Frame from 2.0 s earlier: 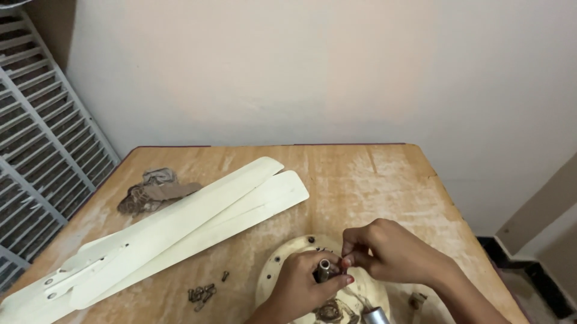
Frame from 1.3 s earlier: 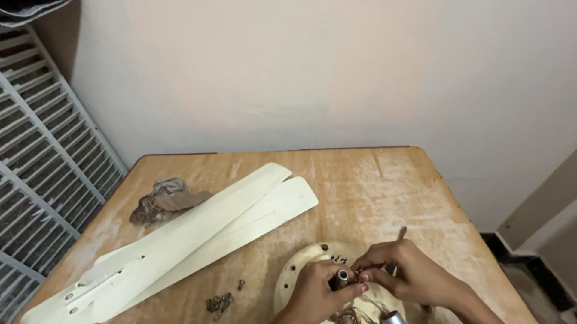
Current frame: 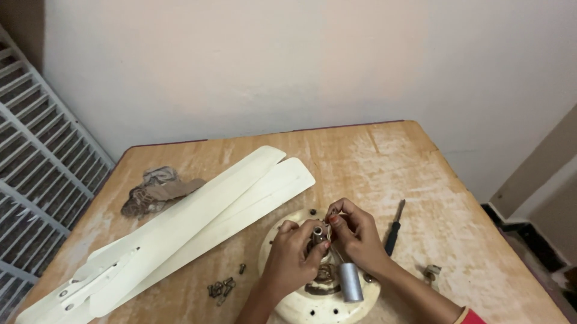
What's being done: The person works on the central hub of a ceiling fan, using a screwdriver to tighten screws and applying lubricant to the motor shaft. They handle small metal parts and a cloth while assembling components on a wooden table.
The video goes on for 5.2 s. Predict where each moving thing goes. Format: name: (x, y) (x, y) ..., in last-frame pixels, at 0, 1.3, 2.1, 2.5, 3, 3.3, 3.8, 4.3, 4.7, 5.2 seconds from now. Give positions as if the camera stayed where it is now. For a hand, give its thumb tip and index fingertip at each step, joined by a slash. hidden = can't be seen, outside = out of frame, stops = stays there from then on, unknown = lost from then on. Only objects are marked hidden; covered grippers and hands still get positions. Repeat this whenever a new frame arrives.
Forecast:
left hand: (324, 246)/(322, 226) (335, 241)/(334, 237) (336, 247)/(330, 240) (334, 245)/(327, 242) (331, 242)/(328, 237) stops
right hand: (331, 216)/(328, 217) (347, 234)/(343, 231) (342, 238)/(330, 236) (337, 238)/(334, 231) (340, 233)/(328, 225) (338, 239)/(329, 229) (335, 240)/(336, 230) (336, 232)/(346, 237) (338, 234)/(335, 224) (336, 235)/(345, 238)

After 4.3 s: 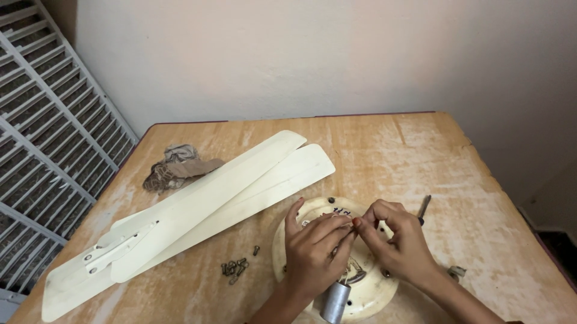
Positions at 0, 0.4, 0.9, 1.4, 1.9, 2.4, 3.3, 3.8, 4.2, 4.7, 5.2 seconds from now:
left hand: (351, 233)/(348, 230) (351, 233)/(349, 228) (351, 233)/(348, 227) (351, 236)/(350, 233) (352, 236)/(352, 235) (356, 234)/(352, 230) (346, 231)/(345, 218) (345, 237)/(338, 229) (346, 238)/(342, 232) (352, 242)/(338, 235) (356, 236)/(336, 210)
right hand: (357, 223)/(367, 230) (359, 226)/(357, 215) (357, 226)/(367, 230) (362, 231)/(352, 222) (361, 232)/(364, 227) (365, 228)/(372, 231) (364, 226)/(377, 237) (364, 225)/(377, 236) (364, 223)/(379, 233) (368, 221)/(375, 229) (371, 217)/(382, 230)

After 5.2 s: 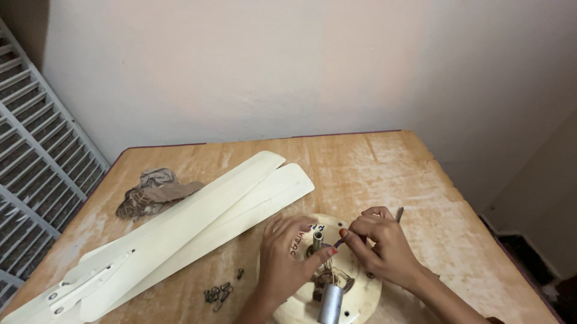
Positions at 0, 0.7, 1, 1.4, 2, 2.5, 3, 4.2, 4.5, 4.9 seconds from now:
left hand: (332, 252)/(313, 228) (330, 252)/(328, 253) (330, 252)/(331, 251) (331, 256)/(330, 253) (330, 255)/(332, 252) (329, 253)/(328, 245) (330, 253)/(326, 250) (338, 253)/(330, 247) (328, 254)/(328, 251) (329, 255)/(329, 253)
right hand: (345, 233)/(357, 245) (356, 231)/(350, 231) (347, 247)/(334, 240) (340, 251)/(343, 247) (338, 253)/(346, 241) (337, 241)/(348, 252) (349, 229)/(347, 236) (340, 238)/(352, 264) (341, 249)/(343, 241) (346, 254)/(342, 245)

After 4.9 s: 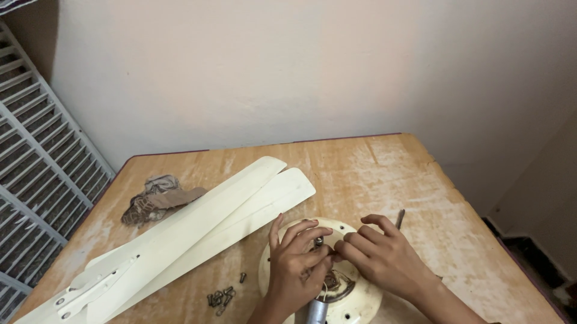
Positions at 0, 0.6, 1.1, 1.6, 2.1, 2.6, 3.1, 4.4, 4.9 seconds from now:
left hand: (329, 258)/(328, 257) (329, 257)/(334, 253) (322, 256)/(328, 254) (328, 259)/(327, 255) (320, 257)/(323, 257) (323, 259)/(325, 257) (326, 255)/(325, 248) (318, 261)/(309, 236) (224, 268)/(224, 260)
right hand: (346, 257)/(342, 249) (341, 251)/(340, 255) (352, 259)/(336, 246) (347, 258)/(345, 257) (340, 261)/(337, 253) (336, 263)/(340, 260) (338, 248)/(342, 260) (388, 209)/(388, 213) (352, 254)/(355, 231)

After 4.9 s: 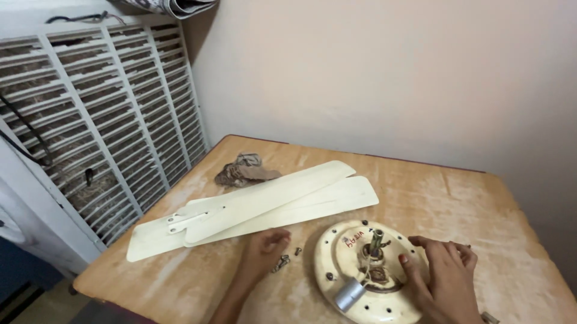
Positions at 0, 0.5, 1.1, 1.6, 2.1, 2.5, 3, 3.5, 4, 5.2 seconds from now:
left hand: (289, 239)/(289, 234) (342, 230)/(339, 226) (352, 234)/(348, 223) (371, 252)/(378, 239) (369, 252)/(370, 237) (369, 253)/(367, 239) (370, 256)/(366, 242) (367, 259)/(366, 245) (370, 247)/(378, 242) (370, 246)/(376, 235)
right hand: (406, 258)/(414, 241) (403, 250)/(408, 248) (395, 257)/(397, 254) (379, 262)/(377, 265) (384, 260)/(382, 267) (386, 261)/(385, 267) (386, 262)/(387, 272) (386, 262)/(383, 271) (382, 259)/(384, 272) (387, 258)/(385, 246)

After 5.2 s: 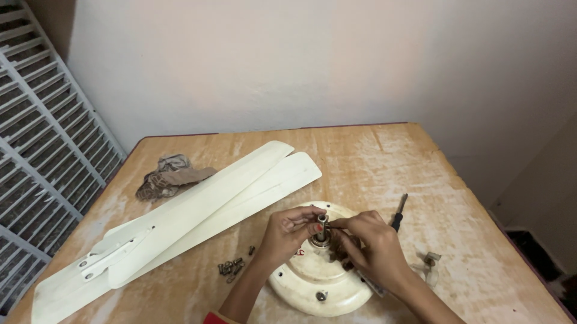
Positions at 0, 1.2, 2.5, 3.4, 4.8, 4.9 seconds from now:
black-handled screwdriver: (398, 217) (390, 232) (331, 178) (326, 176) (330, 175) (334, 172)
right hand: (340, 236)/(336, 224) (394, 232)/(387, 226) (338, 183)/(327, 139) (319, 183)/(316, 145) (331, 175)/(319, 143) (334, 174)/(324, 139)

